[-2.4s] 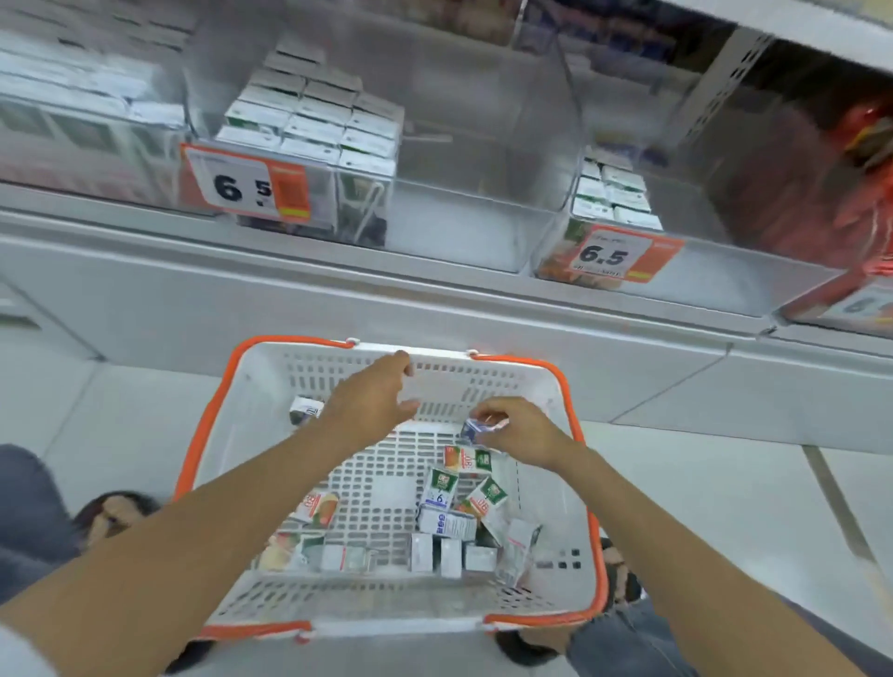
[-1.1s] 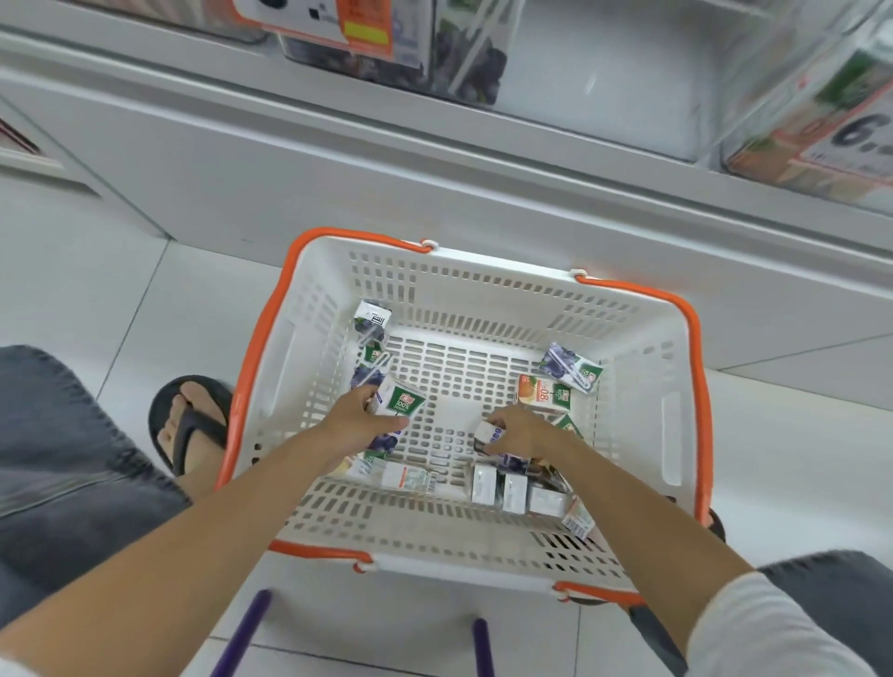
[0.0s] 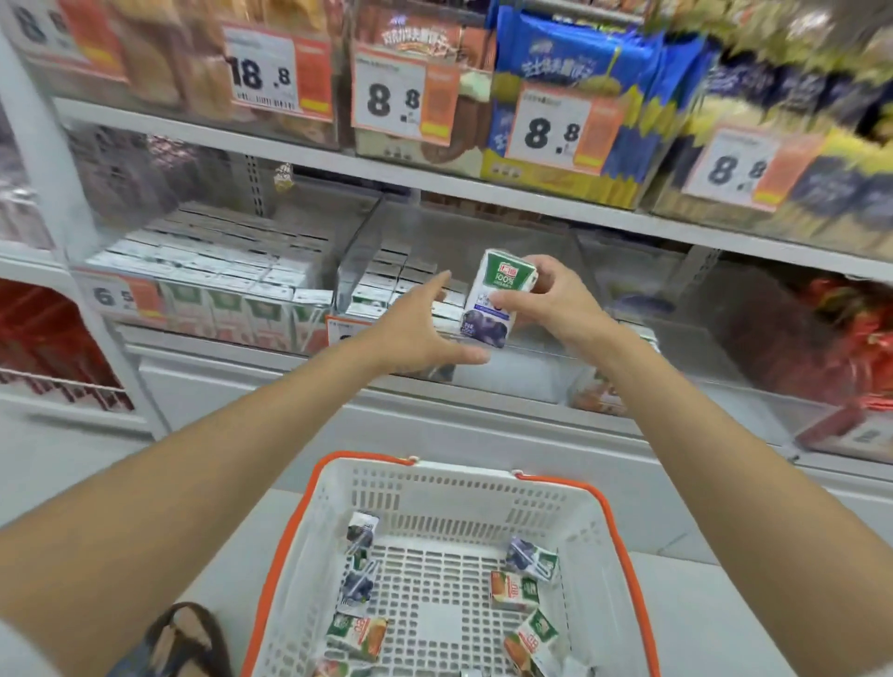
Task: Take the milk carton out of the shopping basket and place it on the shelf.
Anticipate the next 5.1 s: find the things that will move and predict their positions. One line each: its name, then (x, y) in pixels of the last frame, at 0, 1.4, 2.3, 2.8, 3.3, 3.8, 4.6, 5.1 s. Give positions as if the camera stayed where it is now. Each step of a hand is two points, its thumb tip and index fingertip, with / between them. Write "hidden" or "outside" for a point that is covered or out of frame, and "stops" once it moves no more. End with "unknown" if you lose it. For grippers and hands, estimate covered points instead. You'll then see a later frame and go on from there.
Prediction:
purple grape drink carton: (497, 297) (484, 355) (484, 355) (498, 315) (494, 281) (421, 258) (424, 265) hidden
left hand: (491, 359)/(454, 278) (445, 346)/(435, 287) (444, 347)/(436, 287) (445, 348)/(435, 287) (444, 346)/(435, 286) (444, 344)/(437, 283) (405, 506)/(392, 491) (391, 586)/(391, 566)
right hand: (488, 305)/(506, 277) (496, 301)/(488, 314) (460, 294)/(465, 288) (505, 292)/(502, 307) (495, 278)/(506, 259) (416, 260)/(412, 255) (478, 501)/(471, 488) (531, 589)/(535, 554)

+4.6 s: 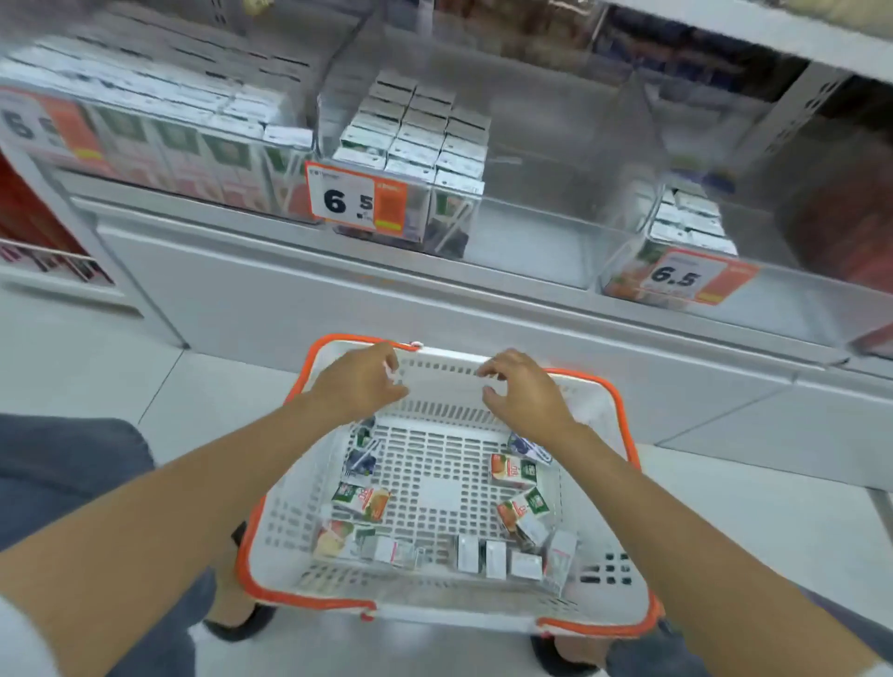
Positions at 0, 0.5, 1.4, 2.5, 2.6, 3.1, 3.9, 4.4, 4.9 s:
purple grape drink carton: (527, 449) (520, 445) (303, 368) (413, 287) (413, 248) (426, 157) (496, 229) stops
purple grape drink carton: (365, 406) (365, 406) (364, 409) (463, 321) (469, 271) (531, 174) (542, 95) (471, 102) (474, 101)
left hand: (407, 389)/(393, 374) (393, 462)/(393, 444) (293, 384)/(288, 356) (460, 299)/(429, 273) (465, 253)/(429, 241) (434, 171)/(414, 129) (455, 157)/(437, 116) (455, 154)/(439, 114) (459, 253)/(446, 249)
right hand: (486, 389)/(479, 375) (530, 470)/(536, 439) (358, 421)/(373, 396) (454, 269)/(441, 256) (457, 299)/(464, 263) (532, 176)/(542, 147) (538, 90)/(544, 77) (466, 110)/(468, 90) (517, 211)/(512, 203)

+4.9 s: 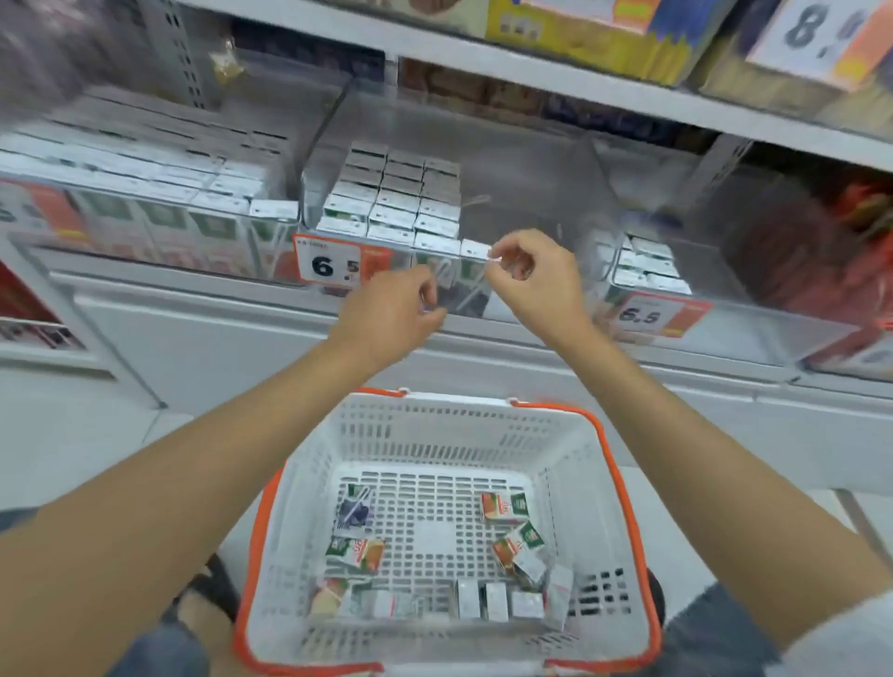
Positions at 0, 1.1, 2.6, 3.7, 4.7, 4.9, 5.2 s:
orange and green drink carton: (504, 507) (429, 493) (480, 392) (691, 292) (701, 291) stops
orange and green drink carton: (354, 554) (354, 554) (441, 379) (686, 272) stops
orange and green drink carton: (529, 565) (529, 565) (529, 565) hidden (521, 551) (509, 535) (471, 504)
left hand: (442, 309)/(430, 306) (435, 514)/(428, 502) (497, 415)/(478, 391) (623, 290)/(600, 220) (398, 504)/(391, 489) (427, 517)/(415, 494) (471, 512)/(462, 493)
right hand: (493, 268)/(488, 261) (440, 504)/(431, 453) (500, 396)/(491, 366) (690, 298)/(665, 278) (509, 577)/(511, 551) (519, 549)/(514, 528) (490, 474)/(482, 464)

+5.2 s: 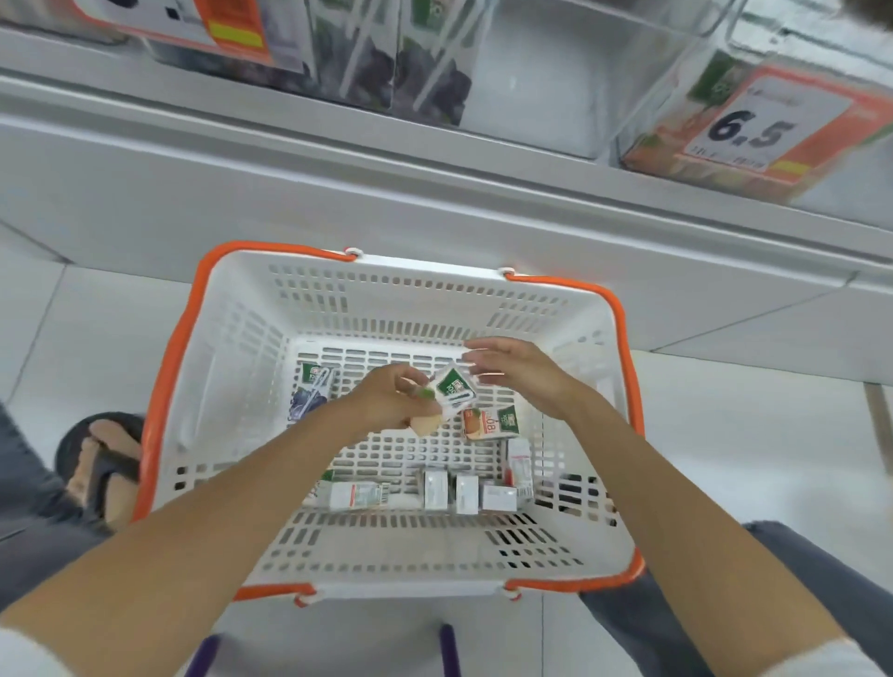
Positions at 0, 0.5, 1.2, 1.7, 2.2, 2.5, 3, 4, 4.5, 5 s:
orange and green drink carton: (490, 422) (444, 426) (416, 364) (635, 240) outside outside (851, 3) hidden hidden hidden
orange and green drink carton: (442, 398) (371, 398) (342, 348) (588, 218) outside outside outside stops
orange and green drink carton: (435, 490) (435, 490) (435, 490) (435, 490) hidden hidden hidden (417, 463) (370, 437) (381, 373)
orange and green drink carton: (466, 494) (466, 494) (466, 494) (466, 494) (466, 494) (466, 494) (466, 494) (466, 494) (457, 490) (427, 393)
left hand: (442, 406)/(433, 383) (374, 410)/(364, 390) (347, 362)/(343, 335) (623, 354)/(608, 145) (826, 93)/outside (763, 121)/outside (762, 122)/outside (350, 451)/(351, 397) (373, 454)/(350, 443) (400, 417)/(405, 371)
right hand: (469, 363)/(461, 350) (447, 418)/(468, 391) (422, 380)/(412, 333) (632, 293)/(604, 154) outside (855, 11)/outside outside (420, 471)/(449, 461) (443, 508)/(467, 491) (431, 397)/(412, 342)

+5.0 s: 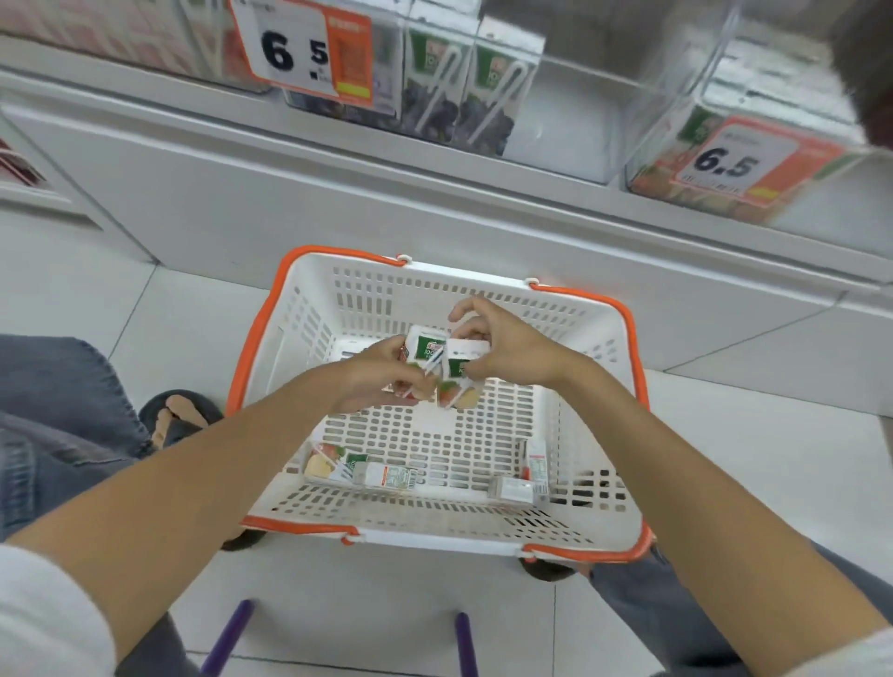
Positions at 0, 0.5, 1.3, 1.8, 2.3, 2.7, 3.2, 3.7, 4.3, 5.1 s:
orange and green drink carton: (423, 357) (596, 230) outside (878, 146) stops
orange and green drink carton: (462, 371) (628, 239) outside (869, 120) stops
orange and green drink carton: (513, 490) (513, 490) (513, 490) (513, 490) (513, 490) (506, 471) (430, 436) (427, 364) (160, 82) (67, 12)
pink peach drink carton: (534, 465) (534, 465) (534, 465) (534, 465) (534, 465) (533, 467) (531, 470) (471, 363) (242, 43) outside
left hand: (437, 394)/(441, 360) (637, 328)/(625, 237) (711, 148)/outside (719, 157)/outside (482, 370)/(485, 328) (444, 438)/(436, 393) (433, 449)/(424, 441) (449, 375)/(439, 347) (196, 94)/(178, 39) (82, 40)/outside
right hand: (465, 375)/(452, 328) (623, 276)/(619, 160) (885, 155)/(881, 98) (853, 131)/(861, 82) (538, 432)/(538, 413) (502, 480)/(498, 454) (514, 455)/(517, 431) (485, 370)/(465, 335) (233, 17)/outside outside

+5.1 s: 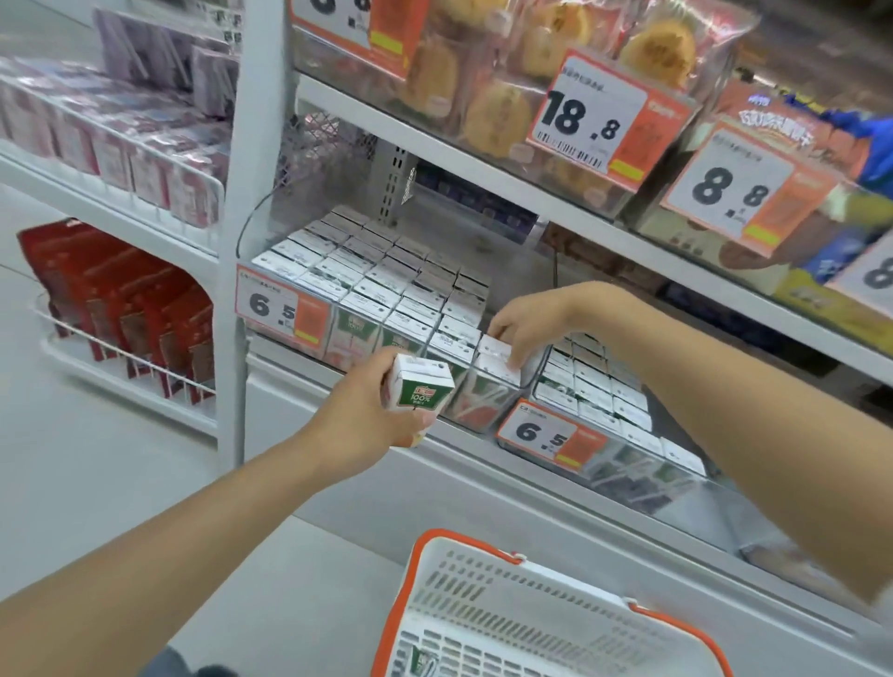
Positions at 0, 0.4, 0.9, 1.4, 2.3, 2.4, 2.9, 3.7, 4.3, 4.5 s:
orange and green drink carton: (417, 392) (431, 390) (712, 432) outside (890, 516) (890, 516) (890, 516) hidden hidden hidden
left hand: (429, 417)/(424, 378) (449, 416)/(440, 369) (677, 469)/(655, 394) (877, 554)/(828, 456) (852, 557)/(833, 446) (856, 548)/(865, 487) outside/(482, 656) outside outside outside
right hand: (508, 365)/(504, 345) (506, 341)/(489, 323) (720, 440)/(710, 414) outside outside outside outside outside outside outside

